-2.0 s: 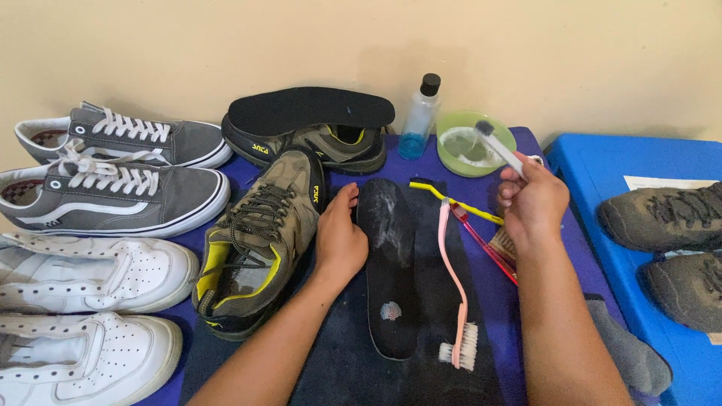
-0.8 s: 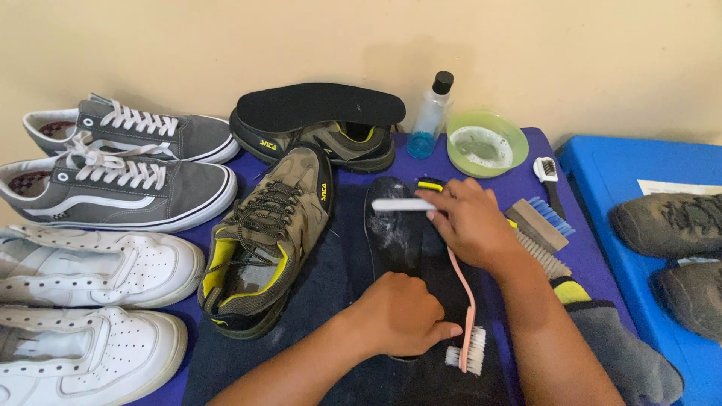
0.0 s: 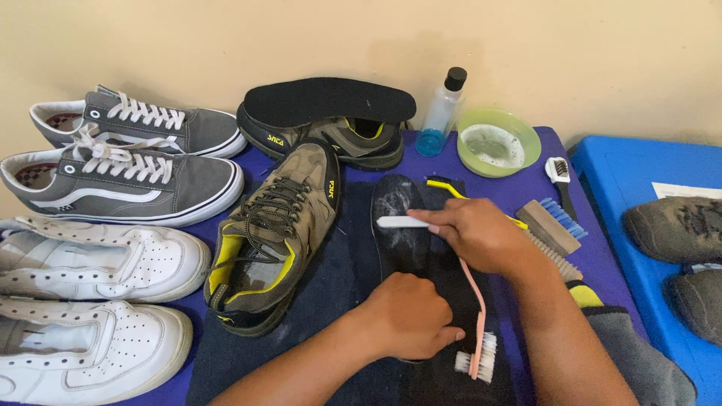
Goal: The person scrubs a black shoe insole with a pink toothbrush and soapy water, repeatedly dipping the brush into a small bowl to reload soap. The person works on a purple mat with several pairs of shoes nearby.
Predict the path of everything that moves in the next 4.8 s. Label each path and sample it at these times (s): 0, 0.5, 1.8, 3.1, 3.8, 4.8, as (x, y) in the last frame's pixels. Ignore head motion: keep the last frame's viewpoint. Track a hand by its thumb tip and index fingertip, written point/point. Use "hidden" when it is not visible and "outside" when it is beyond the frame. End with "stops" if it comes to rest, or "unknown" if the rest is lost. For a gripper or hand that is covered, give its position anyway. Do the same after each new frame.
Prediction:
white toothbrush with dark bristles: (411, 222) (403, 226) (411, 217) (404, 212) (422, 233) (393, 194)
right hand: (430, 229)/(408, 213) (423, 238)/(397, 217) (432, 232)/(413, 211) (421, 235)/(403, 206) (448, 249)/(419, 231) (410, 217)/(396, 190)

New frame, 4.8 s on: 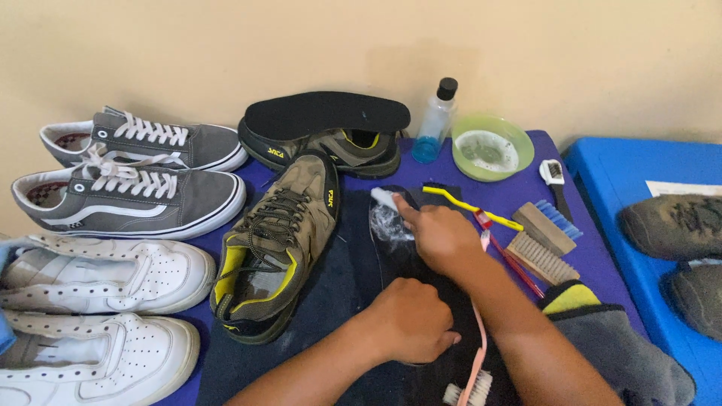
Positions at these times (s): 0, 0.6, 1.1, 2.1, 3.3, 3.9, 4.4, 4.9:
white toothbrush with dark bristles: (391, 202) (405, 213) (392, 208) (395, 201) (417, 205) (432, 234) (425, 219) (401, 240)
left hand: (459, 336)/(430, 326) (387, 257)/(371, 228) (390, 270)/(373, 231) (396, 270)/(375, 230) (404, 270)/(378, 233) (403, 270)/(377, 232) (368, 232)/(370, 202) (362, 241)/(367, 224)
right hand: (407, 224)/(394, 198) (423, 229)/(406, 211) (407, 224)/(393, 209) (410, 220)/(400, 205) (436, 222)/(420, 206) (448, 240)/(427, 231) (440, 218)/(441, 225) (404, 230)/(413, 232)

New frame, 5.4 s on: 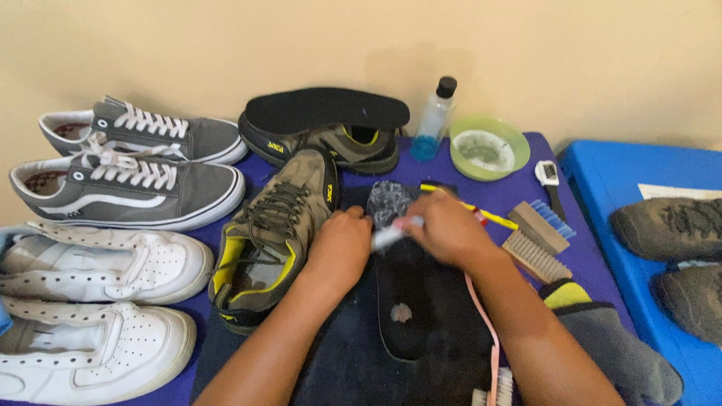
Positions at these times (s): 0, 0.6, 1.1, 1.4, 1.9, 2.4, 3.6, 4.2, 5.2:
white toothbrush with dark bristles: (396, 232) (402, 268) (403, 281) (406, 243) (404, 240) (397, 236) (510, 157) (493, 157) (515, 151)
right hand: (403, 223)/(411, 224) (413, 252)/(414, 255) (407, 263)/(409, 267) (428, 227)/(424, 230) (415, 226)/(420, 229) (402, 226)/(413, 227) (522, 170)/(530, 168) (500, 172)/(498, 160) (544, 166)/(532, 159)

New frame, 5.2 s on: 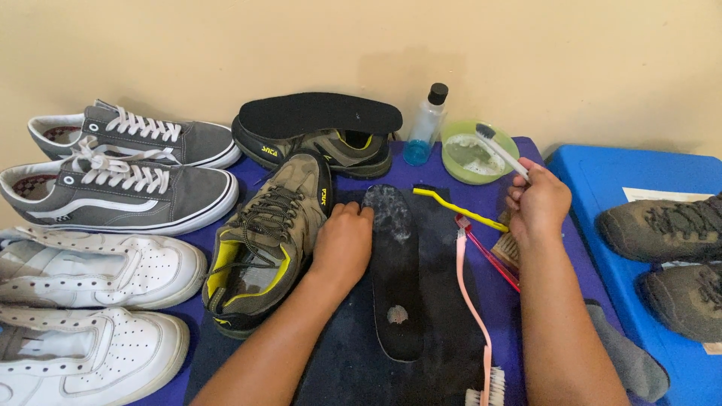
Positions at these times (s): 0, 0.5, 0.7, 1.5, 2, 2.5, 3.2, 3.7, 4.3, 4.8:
white toothbrush with dark bristles: (504, 153) (475, 170) (425, 250) (408, 240) (416, 240) (402, 309) (392, 278) (384, 304) (382, 267) (385, 292)
left hand: (358, 222)/(365, 219) (357, 223)/(363, 218) (357, 224)/(363, 219) (370, 228)/(365, 219) stops
right hand: (533, 167)/(521, 160) (481, 201)/(471, 188) (447, 246)/(424, 240) (429, 243)/(416, 229) (415, 230)/(426, 224) (396, 293)/(401, 289) (397, 255)/(398, 253) (384, 287)/(388, 284) (392, 250)/(393, 249) (393, 273)/(393, 275)

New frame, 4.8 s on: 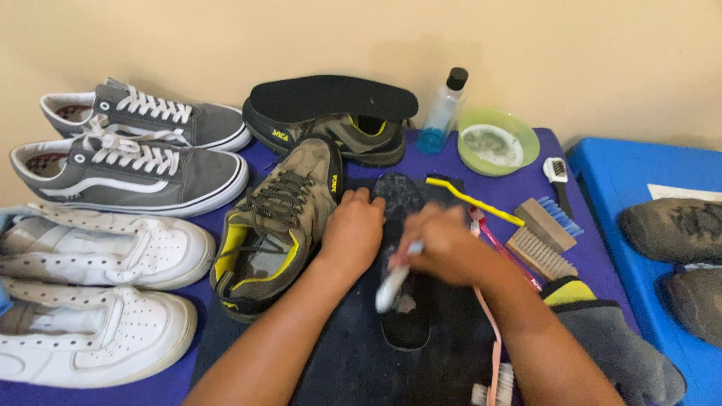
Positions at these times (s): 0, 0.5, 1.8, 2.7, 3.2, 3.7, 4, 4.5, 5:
white toothbrush with dark bristles: (395, 281) (406, 292) (430, 259) (434, 258) (438, 227) (439, 210) (439, 227) (439, 228) (442, 234)
right hand: (403, 263)/(403, 264) (406, 276)/(409, 276) (435, 243)/(434, 242) (453, 235)/(446, 236) (446, 214)/(453, 214) (448, 197)/(455, 200) (450, 211)/(453, 214) (449, 211)/(450, 214) (445, 220)/(448, 220)

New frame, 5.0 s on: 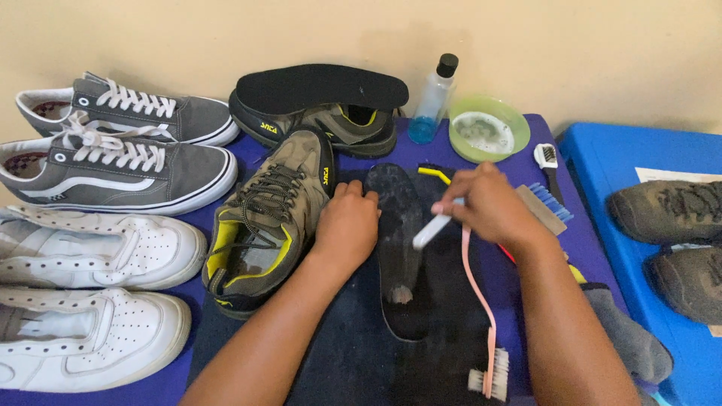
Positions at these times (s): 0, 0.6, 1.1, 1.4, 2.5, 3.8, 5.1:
white toothbrush with dark bristles: (434, 227) (413, 264) (423, 261) (423, 297) (502, 143) (426, 272) (432, 256)
right hand: (437, 213)/(440, 213) (416, 251)/(417, 248) (426, 247)/(425, 247) (418, 277)/(419, 276) (514, 151)/(521, 146) (456, 256)/(434, 262) (440, 240)/(439, 241)

